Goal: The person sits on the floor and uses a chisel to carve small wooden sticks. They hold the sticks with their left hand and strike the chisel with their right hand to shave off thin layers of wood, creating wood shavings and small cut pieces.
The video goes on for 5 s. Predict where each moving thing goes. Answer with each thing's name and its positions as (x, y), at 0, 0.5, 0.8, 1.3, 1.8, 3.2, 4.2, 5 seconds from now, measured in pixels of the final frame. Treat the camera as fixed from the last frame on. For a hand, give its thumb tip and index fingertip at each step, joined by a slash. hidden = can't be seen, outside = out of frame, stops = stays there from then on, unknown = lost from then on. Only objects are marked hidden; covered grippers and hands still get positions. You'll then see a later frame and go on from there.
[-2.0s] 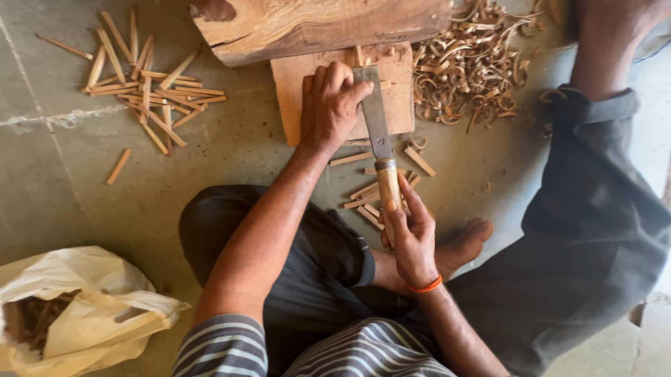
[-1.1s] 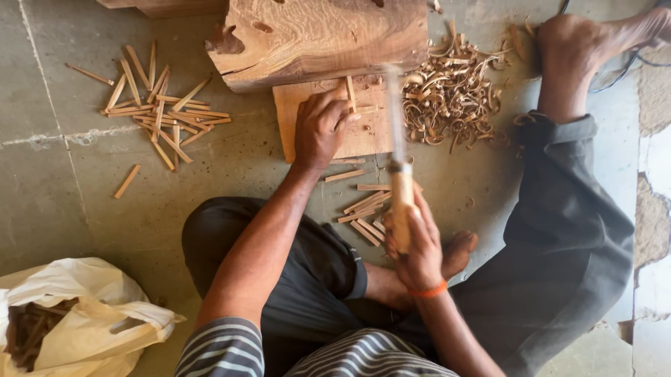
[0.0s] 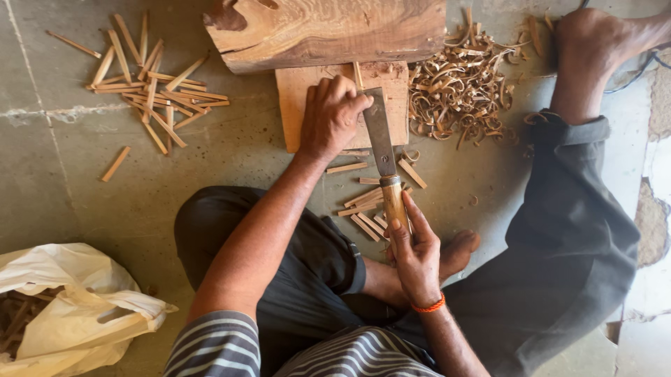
wooden-handled chisel: (388, 174) (376, 149) (408, 159) (394, 177) (381, 154) (387, 179) (375, 146) (403, 176)
left hand: (353, 100)/(365, 103) (360, 104)/(367, 99) (365, 101)/(368, 75) (356, 100)/(354, 83) (360, 108)/(366, 94) (357, 102)/(364, 71) (353, 95)/(369, 89) (360, 99)/(360, 83)
right hand: (393, 225)/(404, 198) (378, 196)/(389, 168) (410, 207)/(416, 177) (402, 227)/(409, 197) (393, 205)/(397, 177) (389, 234)/(403, 204) (372, 197)/(385, 168) (409, 226)/(417, 197)

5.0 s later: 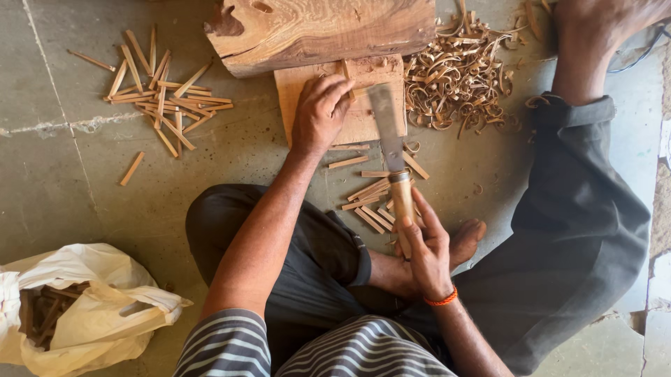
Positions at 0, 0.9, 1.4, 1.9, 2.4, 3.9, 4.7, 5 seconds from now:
wooden-handled chisel: (397, 173) (368, 144) (379, 181) (380, 179) (389, 179) (374, 140) (387, 173) (368, 152)
small wooden stick: (348, 78) (347, 64) (344, 79) (344, 77) (344, 80) (345, 62) (341, 75) (339, 69)
left hand: (352, 99)/(350, 82) (342, 100)/(354, 94) (334, 102)/(342, 80) (337, 103)/(345, 94) (344, 98)/(346, 101) (347, 97)/(348, 98) (346, 97)/(339, 91) (340, 100)/(342, 92)
right hand: (405, 222)/(412, 193) (374, 186)/(384, 159) (388, 224)/(395, 198) (390, 226)/(398, 198) (404, 220)/(410, 193) (383, 186)/(389, 159) (397, 221)/(404, 191) (377, 201)/(386, 173)

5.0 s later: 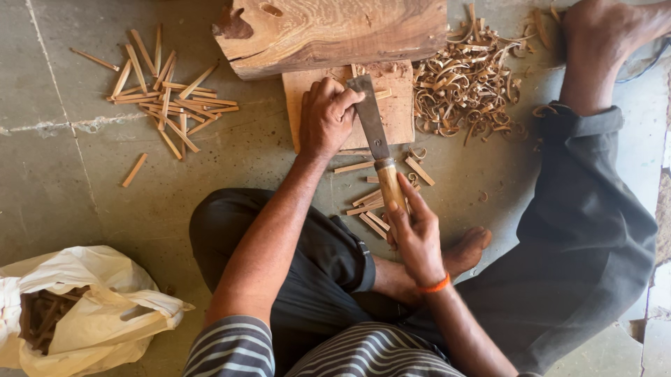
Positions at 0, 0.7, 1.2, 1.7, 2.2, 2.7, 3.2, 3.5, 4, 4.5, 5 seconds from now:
wooden-handled chisel: (383, 160) (425, 170) (393, 182) (376, 151) (444, 177) (435, 179) (426, 175) (412, 178) (391, 177) (379, 147) (379, 148)
small wooden stick: (354, 74) (356, 86) (355, 84) (354, 73) (366, 83) (365, 86) (362, 78) (360, 76) (356, 79) (353, 68) (355, 67)
left hand: (354, 105)/(357, 98) (363, 108)/(363, 89) (357, 107)/(355, 82) (354, 105)/(357, 94) (350, 75)/(347, 76) (384, 108)/(380, 88) (364, 109)/(364, 94) (364, 108)/(366, 95) (359, 107)/(354, 79) (357, 103)/(362, 94) (355, 103)/(362, 97)
right hand: (392, 211)/(401, 182) (424, 219)/(435, 188) (403, 230)/(410, 200) (380, 189)/(391, 162) (444, 229)/(456, 201) (436, 226)/(447, 199) (428, 226)/(438, 197) (416, 226)/(427, 197) (398, 221)/(406, 194) (388, 194)/(395, 167) (386, 187)/(393, 162)

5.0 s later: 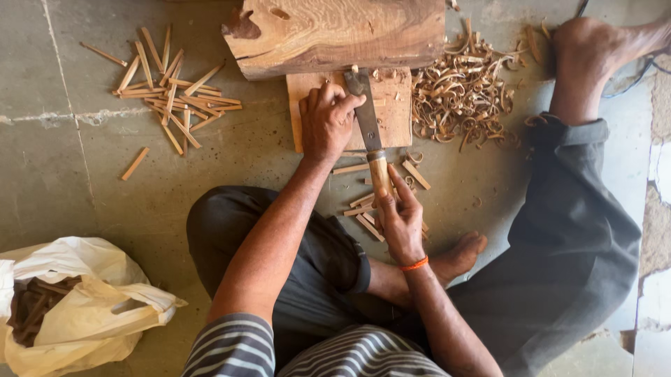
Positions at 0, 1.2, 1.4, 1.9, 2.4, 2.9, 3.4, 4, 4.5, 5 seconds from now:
wooden-handled chisel: (375, 153) (406, 178) (386, 180) (379, 174) (392, 162) (416, 220) (426, 224) (571, 256) (558, 234) (557, 232)
small wooden stick: (355, 72) (357, 86) (356, 83) (356, 84) (354, 88) (202, 90) (205, 56) stops
left hand: (353, 108)/(360, 102) (364, 116)/(361, 104) (356, 113)/(351, 88) (357, 114)/(358, 106) (357, 111)/(352, 93) (245, 100)/(235, 96) (480, 123)/(487, 122) (415, 165)/(419, 157) (388, 194)/(397, 178) (415, 204)/(408, 203)
right hand: (382, 192)/(389, 168) (409, 223)/(418, 196) (394, 227)/(402, 200) (384, 211)/(393, 182) (396, 204)/(400, 179) (423, 260)/(422, 233) (432, 266)/(429, 239) (528, 287)/(532, 265) (525, 266)/(523, 248) (526, 263)/(521, 248)

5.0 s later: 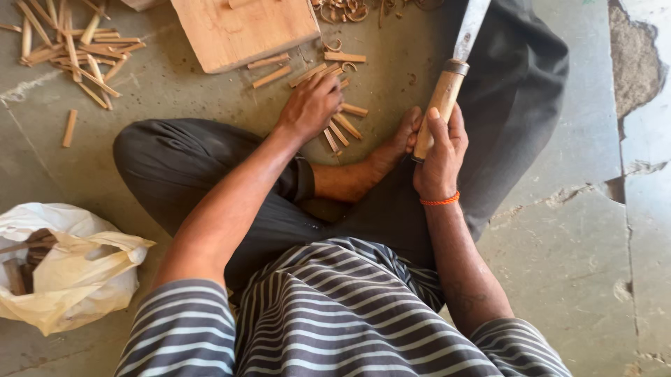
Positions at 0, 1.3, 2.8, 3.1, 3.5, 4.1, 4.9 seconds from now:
wooden-handled chisel: (458, 63) (294, 62) (337, 16) (323, 61) (318, 66) (297, 67) (289, 69)
small wooden stick: (327, 75) outside outside outside outside outside outside
left hand: (342, 101)/(334, 102) (264, 12)/outside outside (267, 1)/outside (260, 3)/outside (256, 3)/outside (253, 14)/outside
right hand: (435, 110)/(433, 98) (304, 110)/(318, 79) (329, 66)/(345, 42) (329, 103)/(341, 78) (323, 110)/(337, 84) (312, 108)/(321, 84) (303, 109)/(313, 86)

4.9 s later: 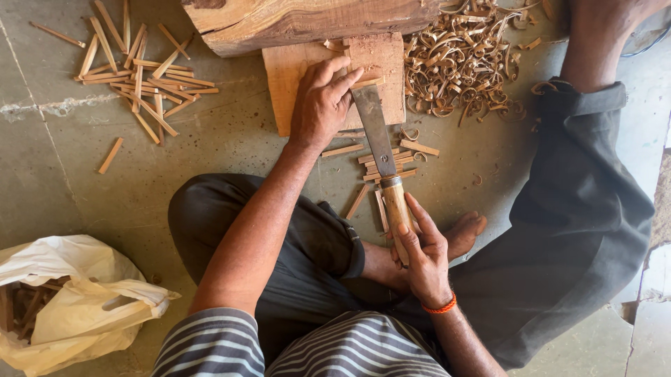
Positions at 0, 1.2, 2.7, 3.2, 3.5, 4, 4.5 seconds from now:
wooden-handled chisel: (389, 176) (375, 140) (393, 174) (390, 170) (388, 171) (377, 123) (384, 125)
small wooden stick: (348, 59) (347, 60) (353, 54) (352, 54) (352, 51) (349, 39) (349, 41)
left hand: (353, 95)/(359, 70) (353, 92)/(360, 87) (356, 86)/(357, 71) (353, 84)/(357, 72) (353, 85)/(360, 69) (356, 75)/(366, 73) (358, 76)/(368, 50)
right hand: (402, 228)/(407, 196) (384, 187)/(394, 158) (402, 226)/(411, 194) (399, 224)/(410, 192) (394, 224)/(406, 193) (382, 179)/(393, 151) (393, 172)/(402, 144)

